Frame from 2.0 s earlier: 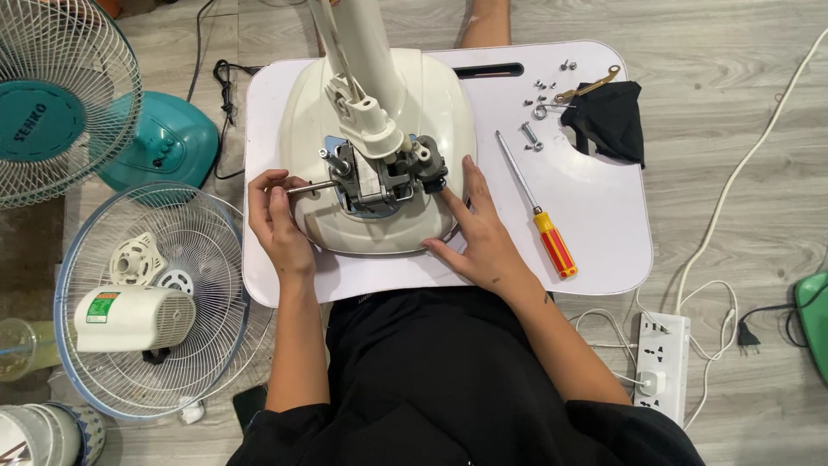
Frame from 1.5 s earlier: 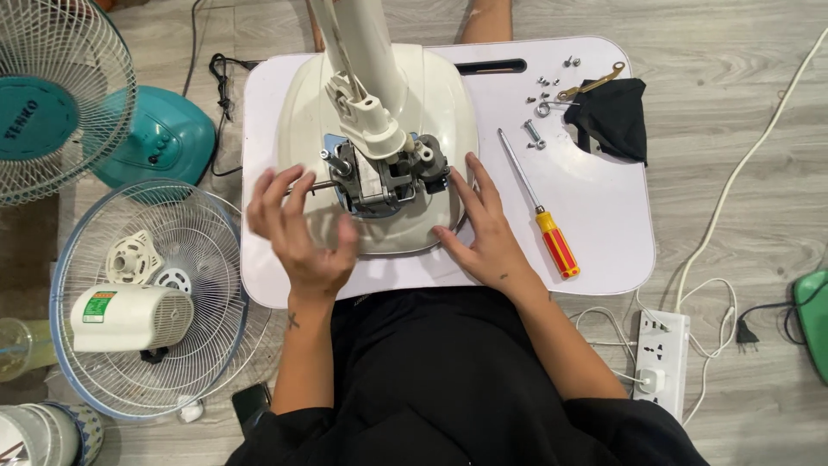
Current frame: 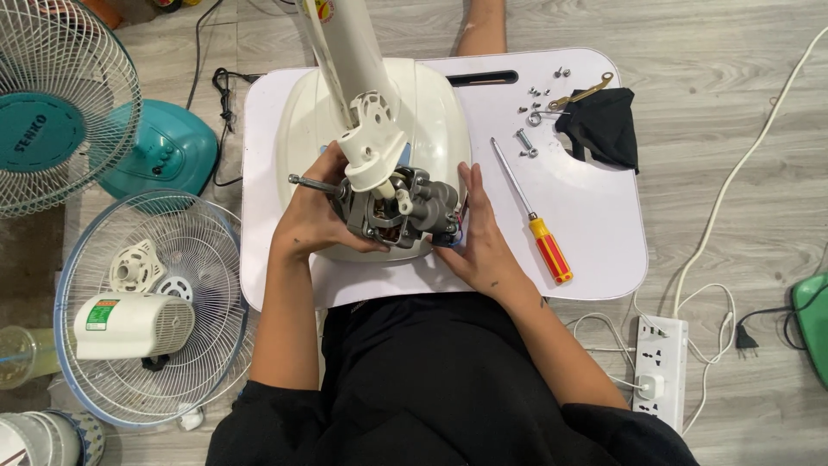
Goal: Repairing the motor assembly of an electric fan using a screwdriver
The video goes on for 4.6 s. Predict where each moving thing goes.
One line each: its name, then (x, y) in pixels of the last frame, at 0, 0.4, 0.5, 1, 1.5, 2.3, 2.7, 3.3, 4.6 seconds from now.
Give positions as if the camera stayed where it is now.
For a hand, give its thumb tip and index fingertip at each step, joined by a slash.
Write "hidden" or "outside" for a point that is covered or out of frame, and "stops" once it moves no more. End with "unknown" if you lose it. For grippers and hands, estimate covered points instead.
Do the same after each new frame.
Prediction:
grey metal fan motor assembly: (395, 207) (401, 203) (401, 203) (405, 197) (410, 192) (402, 198) (401, 196) (423, 196) (415, 193)
left hand: (384, 248)/(367, 158) (382, 242)/(371, 159) (383, 241)/(371, 159) (387, 239)/(379, 158) (395, 231)/(387, 150) (389, 237)/(342, 176) (399, 239)/(352, 193) (394, 233)/(345, 193) (350, 186)/(354, 174)
right hand: (430, 235)/(475, 163) (423, 246)/(467, 168) (422, 246)/(465, 169) (396, 248)/(452, 142) (398, 237)/(453, 148) (385, 233)/(444, 167) (387, 236)/(445, 175) (403, 233)/(467, 184) (409, 233)/(463, 160)

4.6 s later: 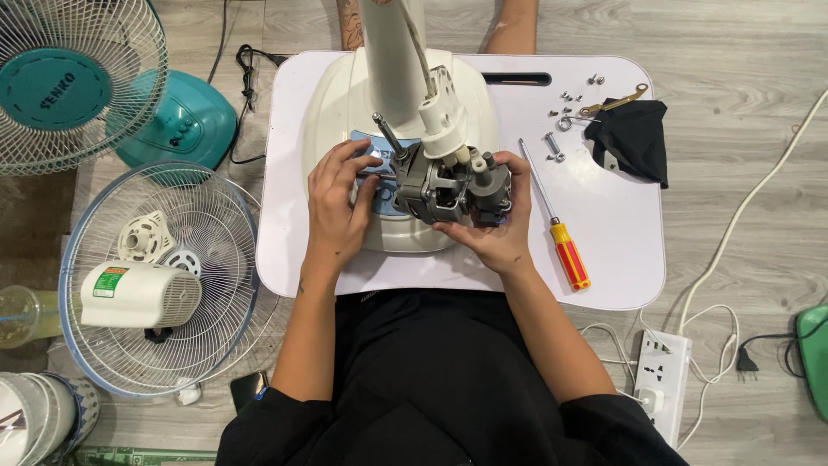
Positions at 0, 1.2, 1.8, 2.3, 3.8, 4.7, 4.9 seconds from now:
grey metal fan motor assembly: (448, 186) (447, 185) (447, 185) (438, 192) (435, 196) (431, 198) (425, 202)
left hand: (378, 174)/(383, 162) (379, 194)/(381, 168) (376, 190)/(377, 160) (379, 189)/(377, 165) (378, 173)/(382, 169) (379, 186)/(372, 164) (399, 205)/(359, 152)
right hand: (436, 226)/(498, 158) (433, 224)/(497, 158) (433, 224)/(496, 158) (422, 233)/(486, 170) (416, 232)/(483, 168) (403, 235)/(471, 171) (399, 239)/(467, 173)

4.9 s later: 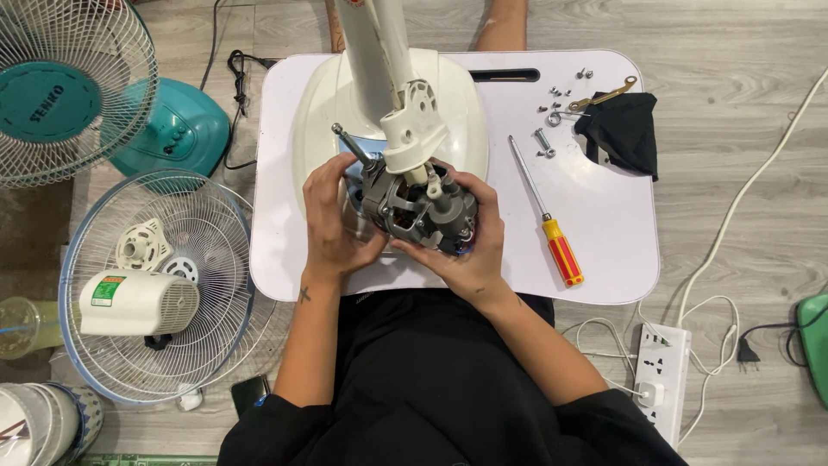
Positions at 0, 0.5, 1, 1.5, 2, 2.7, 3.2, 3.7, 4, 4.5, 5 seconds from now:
grey metal fan motor assembly: (414, 205) (421, 197) (398, 190) (401, 192) (384, 193) stops
red and yellow screwdriver: (547, 219) (547, 219) (547, 219) (547, 219) (547, 219) (547, 219) (546, 221) (588, 225) (578, 274) (529, 284) (527, 286)
left hand: (390, 208)/(346, 157) (431, 198)/(377, 142) (411, 191)/(359, 137) (411, 194)/(361, 137) (397, 201)/(349, 134) (401, 202)/(351, 135) (403, 201)/(352, 133) (390, 219)/(351, 142) (398, 220)/(359, 157) stops
right hand: (389, 243)/(454, 175) (400, 226)/(456, 178) (396, 219)/(426, 175) (412, 236)/(448, 169) (411, 247)/(431, 176) (461, 239)/(455, 219) (541, 243)/(547, 216) (598, 257)/(626, 246) (623, 320)/(693, 318) (560, 348)/(623, 351) (552, 345)/(612, 358)

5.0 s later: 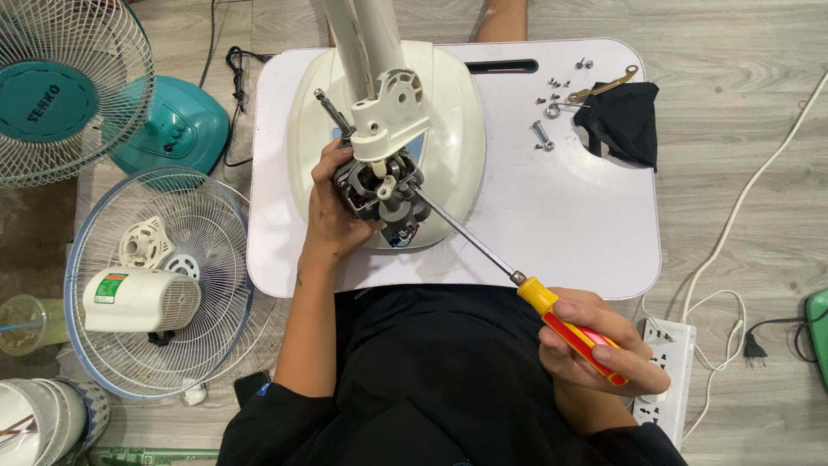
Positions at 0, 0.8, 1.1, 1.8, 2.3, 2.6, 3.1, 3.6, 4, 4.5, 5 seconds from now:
red and yellow screwdriver: (520, 278) (526, 275) (523, 276) (522, 274) (501, 285) (507, 282) (493, 292) (494, 287) (497, 279) (488, 280) (505, 266)
left hand: (392, 208)/(348, 152) (396, 208)/(348, 153) (397, 209)/(348, 154) (396, 205)/(348, 152) (395, 200)/(340, 161) (391, 199)/(347, 157) (392, 201)/(352, 156) (391, 198)/(326, 155) (393, 203)/(344, 158) stops
right hand: (547, 337)/(608, 351) (552, 343)/(616, 340) (550, 344)/(613, 342) (549, 338)/(610, 338) (513, 355)/(561, 362) (519, 348)/(538, 325) (554, 432)/(522, 399) (558, 412)/(525, 392) (577, 379)/(542, 383) (550, 393)/(528, 388) (593, 356)/(549, 355)

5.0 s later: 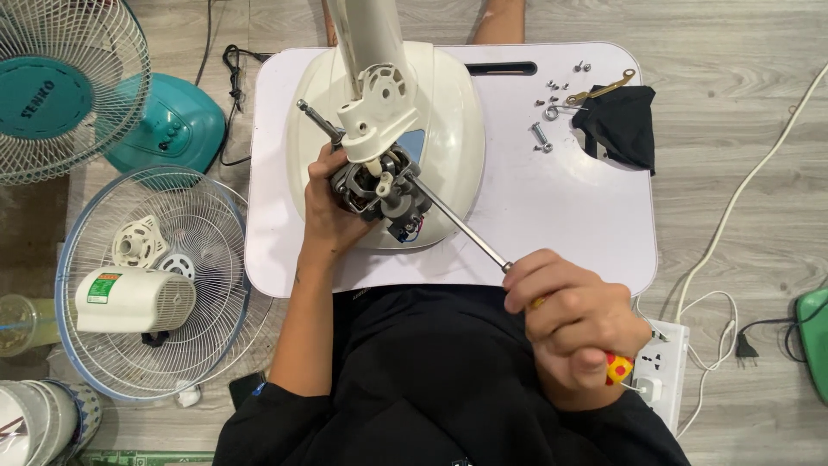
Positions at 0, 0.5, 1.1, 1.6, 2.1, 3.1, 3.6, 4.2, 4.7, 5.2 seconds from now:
red and yellow screwdriver: (508, 268) (548, 235) (553, 224) (552, 222) (532, 237) (528, 230) (524, 240) (527, 238) stops
left hand: (397, 198)/(347, 156) (397, 201)/(352, 158) (396, 221)/(371, 157) (403, 207)/(361, 150) (401, 208)/(360, 149) (407, 207)/(362, 151) (406, 206)/(360, 152) (408, 205)/(362, 150) (411, 209)/(361, 152) (408, 201)/(366, 145)
right hand: (596, 358)/(551, 357) (598, 260)/(598, 241) (607, 244)/(602, 227) (602, 240)/(601, 227) (592, 246)/(580, 235) (588, 237)/(574, 231) (573, 255)/(570, 247) (579, 252)/(573, 244) (564, 255)/(573, 242) (573, 264)/(547, 230)

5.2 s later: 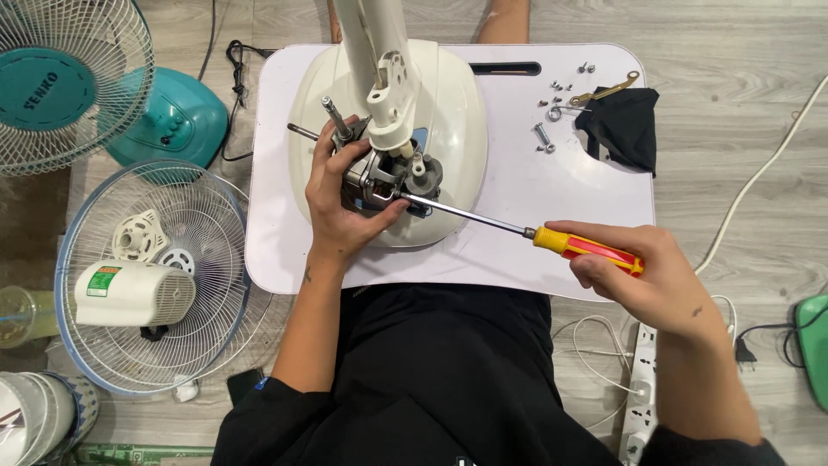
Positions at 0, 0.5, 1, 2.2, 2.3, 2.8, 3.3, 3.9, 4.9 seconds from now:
red and yellow screwdriver: (529, 233) (522, 237) (520, 240) (524, 236) (523, 237) (520, 229) (498, 223) stops
right hand: (575, 265)/(549, 230) (544, 256)/(517, 237) (539, 263)/(517, 234) (541, 254)/(516, 236) (538, 256)/(514, 234) (540, 254)/(515, 220) (516, 248)/(493, 217) stops

